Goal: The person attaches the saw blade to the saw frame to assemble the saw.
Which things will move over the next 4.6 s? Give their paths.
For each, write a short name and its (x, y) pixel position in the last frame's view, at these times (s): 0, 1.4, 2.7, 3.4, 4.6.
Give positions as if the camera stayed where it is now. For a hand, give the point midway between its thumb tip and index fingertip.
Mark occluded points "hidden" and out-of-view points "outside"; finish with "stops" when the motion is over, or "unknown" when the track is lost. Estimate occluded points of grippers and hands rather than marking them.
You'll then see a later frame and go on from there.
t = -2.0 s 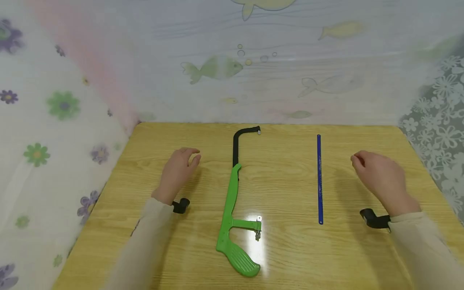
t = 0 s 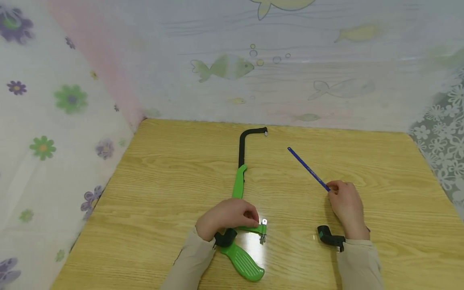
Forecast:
blue saw blade: (326, 187) (320, 189) (298, 183) (285, 176) (270, 175)
right hand: (328, 189) (320, 191) (297, 181) (283, 172) (269, 172)

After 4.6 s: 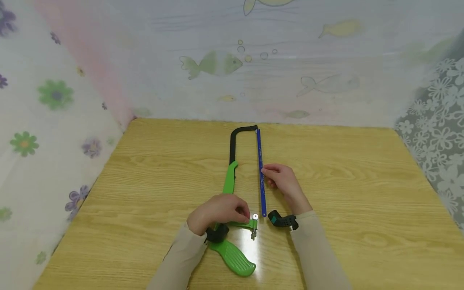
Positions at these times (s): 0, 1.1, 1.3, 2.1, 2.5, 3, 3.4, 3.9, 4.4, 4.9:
right hand: (260, 169) (256, 171) (256, 171) (256, 171) (256, 170) (255, 169) (255, 170) (256, 169) (259, 172) (259, 186)

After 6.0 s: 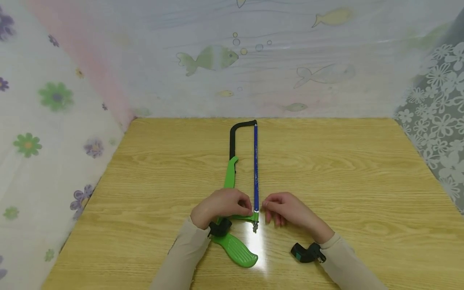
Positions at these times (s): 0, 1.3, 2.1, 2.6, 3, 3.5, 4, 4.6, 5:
right hand: (261, 207) (255, 230) stops

